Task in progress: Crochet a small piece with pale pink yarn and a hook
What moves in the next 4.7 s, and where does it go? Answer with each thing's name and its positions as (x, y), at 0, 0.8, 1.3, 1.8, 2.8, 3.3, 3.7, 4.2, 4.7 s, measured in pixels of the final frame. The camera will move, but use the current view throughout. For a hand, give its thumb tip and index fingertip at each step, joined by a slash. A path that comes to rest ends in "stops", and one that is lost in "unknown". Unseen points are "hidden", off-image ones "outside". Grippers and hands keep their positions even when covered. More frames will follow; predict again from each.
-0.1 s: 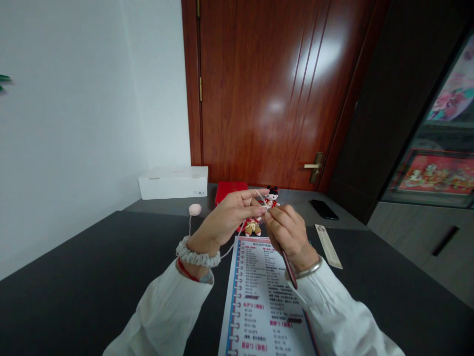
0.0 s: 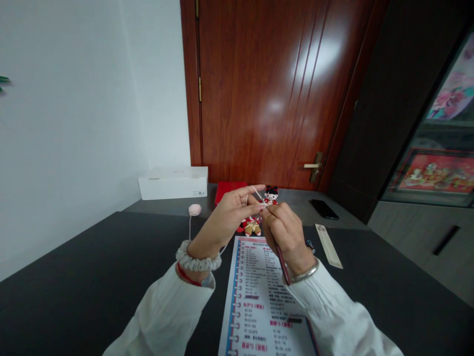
crochet hook with dark red handle: (278, 249) (308, 234) (307, 242) (299, 212) (311, 218) (309, 219) (299, 205) (313, 215) (309, 225)
small pale pink crochet piece: (263, 208) (257, 203) (256, 207) (263, 212) (256, 213) (253, 221) (262, 208) (261, 209) (258, 205)
left hand: (268, 206)/(269, 187) (262, 203)/(266, 182) (261, 205)/(267, 185) (266, 209)/(270, 184) (261, 211)/(268, 190) (261, 219)/(271, 203) (270, 209)/(268, 190) (267, 208)/(268, 196) (264, 203)/(267, 201)
right hand: (263, 220)/(255, 223) (277, 217)/(278, 222) (275, 223)/(278, 230) (275, 205)/(284, 215) (285, 214)/(290, 215) (287, 218)/(294, 221) (281, 202)/(288, 210) (283, 208)/(288, 214) (277, 209)/(282, 218)

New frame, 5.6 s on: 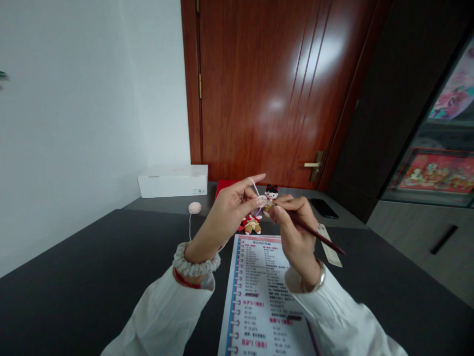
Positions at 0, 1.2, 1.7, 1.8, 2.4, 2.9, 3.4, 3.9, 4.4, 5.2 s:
crochet hook with dark red handle: (304, 225) (298, 226) (308, 215) (310, 217) (309, 220) (297, 205) (311, 214) (295, 241) (280, 251) (303, 234)
small pale pink crochet piece: (261, 201) (264, 207) (257, 209) (256, 212) (253, 226) (262, 209) (259, 209) (260, 201) (266, 206) (257, 203)
left hand: (267, 199)/(267, 175) (268, 207)/(263, 178) (263, 210)/(266, 186) (263, 211)/(266, 187) (258, 226)/(272, 208) (269, 209)/(270, 192) (266, 207)/(267, 192) (265, 201)/(268, 187) (270, 208)/(272, 188) (262, 202)/(268, 197)
right hand: (275, 209)/(277, 214) (268, 214)/(270, 218) (281, 210)/(286, 212) (282, 212)/(287, 213) (285, 223)/(290, 223) (277, 200)/(283, 208) (281, 207)/(285, 213) (268, 216)/(268, 220) (263, 221)/(259, 224) (273, 216)/(275, 222)

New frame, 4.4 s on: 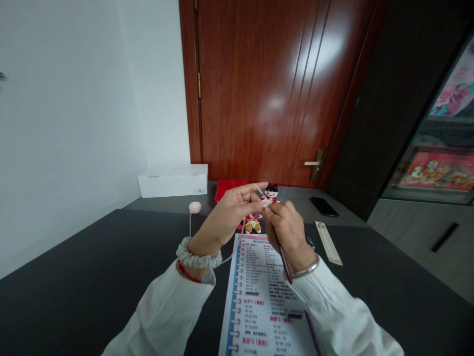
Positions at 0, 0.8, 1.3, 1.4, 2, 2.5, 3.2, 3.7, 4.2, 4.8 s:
crochet hook with dark red handle: (280, 247) (302, 230) (308, 225) (308, 229) (283, 237) (303, 211) (310, 219) (299, 205) (309, 209) (300, 235)
small pale pink crochet piece: (265, 204) (257, 200) (257, 203) (256, 203) (263, 202) (258, 208) (251, 221) (260, 209) (260, 207) (258, 201)
left hand: (269, 205)/(272, 185) (262, 200)/(268, 195) (262, 202)/(269, 195) (261, 202)/(269, 190) (270, 204)/(266, 178) (265, 208)/(268, 185) (257, 223)/(271, 204) (267, 210)/(271, 189) (266, 207)/(268, 193) (265, 202)/(265, 202)
right hand: (263, 218)/(258, 221) (273, 213)/(274, 219) (276, 212)/(279, 220) (276, 215)/(279, 221) (264, 215)/(262, 216) (279, 205)/(283, 209) (282, 221)/(287, 223) (276, 202)/(284, 211) (281, 202)/(286, 210) (268, 212)/(268, 217)

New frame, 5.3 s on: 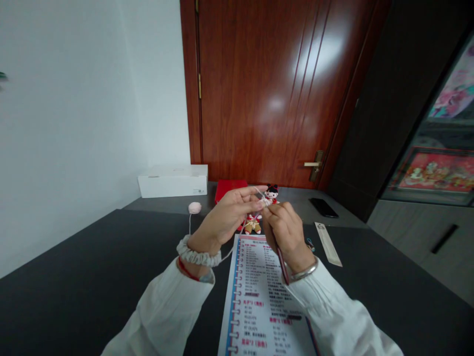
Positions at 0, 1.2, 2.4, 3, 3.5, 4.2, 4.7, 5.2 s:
crochet hook with dark red handle: (278, 247) (312, 213) (312, 219) (300, 208) (312, 210) (300, 234) (285, 247) (307, 220)
small pale pink crochet piece: (265, 204) (257, 205) (254, 212) (260, 216) (261, 210) (259, 201) (267, 208) (258, 198)
left hand: (268, 205)/(271, 189) (262, 204)/(264, 206) (262, 214)/(269, 193) (267, 218)/(273, 200) (268, 211)/(270, 194) (263, 203)/(268, 192) (270, 209)/(273, 188) (264, 195)/(268, 179)
right hand: (262, 218)/(257, 220) (281, 206)/(286, 214) (283, 215)/(288, 219) (282, 208)/(289, 216) (285, 206)/(291, 212) (269, 215)/(269, 221) (263, 223)/(258, 227) (277, 205)/(281, 212)

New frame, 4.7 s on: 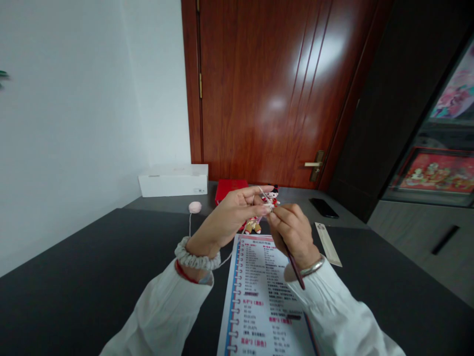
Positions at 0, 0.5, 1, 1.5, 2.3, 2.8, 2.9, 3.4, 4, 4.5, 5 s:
crochet hook with dark red handle: (287, 248) (310, 221) (314, 228) (284, 248) (321, 217) (305, 205) (307, 208) (318, 214) (293, 248) (306, 214) (310, 231)
small pale pink crochet piece: (268, 208) (259, 198) (257, 202) (266, 205) (256, 216) (262, 207) (263, 206) (261, 209) (265, 209) (259, 198) (257, 203)
left hand: (272, 209)/(274, 188) (265, 194)/(270, 179) (263, 200)/(269, 184) (274, 207)/(269, 174) (264, 216)/(275, 196) (270, 208)/(273, 187) (270, 207)/(273, 188) (268, 208)/(273, 191) (272, 212)/(276, 191) (267, 196)/(264, 171) (264, 201)/(267, 201)
right hand: (265, 223)/(259, 227) (279, 204)/(284, 212) (280, 214)/(283, 219) (268, 216)/(266, 218) (290, 215)/(296, 219) (282, 200)/(288, 208) (283, 200)/(288, 207) (285, 206)/(289, 212) (266, 224)/(262, 225) (280, 203)/(284, 210) (276, 215)/(278, 221)

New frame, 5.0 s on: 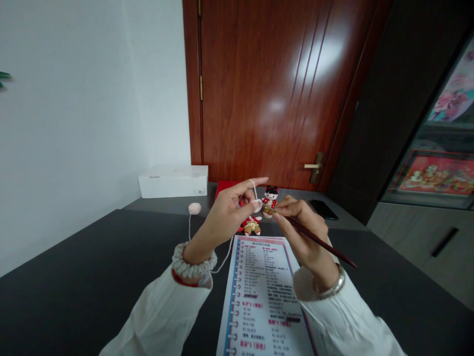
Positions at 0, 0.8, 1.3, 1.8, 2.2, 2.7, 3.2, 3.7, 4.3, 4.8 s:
crochet hook with dark red handle: (309, 234) (309, 214) (285, 250) (317, 220) (318, 225) (306, 213) (315, 217) (307, 236) (310, 226) (291, 245)
small pale pink crochet piece: (256, 206) (257, 210) (269, 206) (257, 213) (253, 221) (264, 209) (258, 206) (257, 201) (257, 200) (262, 210)
left hand: (263, 203)/(267, 203) (264, 207)/(270, 185) (276, 208)/(272, 177) (265, 212)/(271, 185) (259, 223)/(275, 203) (270, 209)/(273, 186) (267, 205)/(270, 188) (262, 201)/(266, 177) (264, 198)/(265, 172) (270, 209)/(274, 189)
right hand: (275, 217)/(278, 224) (282, 207)/(290, 217) (268, 220)/(265, 222) (287, 214)/(293, 217) (288, 226)/(295, 227) (281, 203)/(286, 209) (283, 207)/(288, 214) (273, 214)/(275, 221) (278, 208)/(282, 216) (265, 222)/(259, 224)

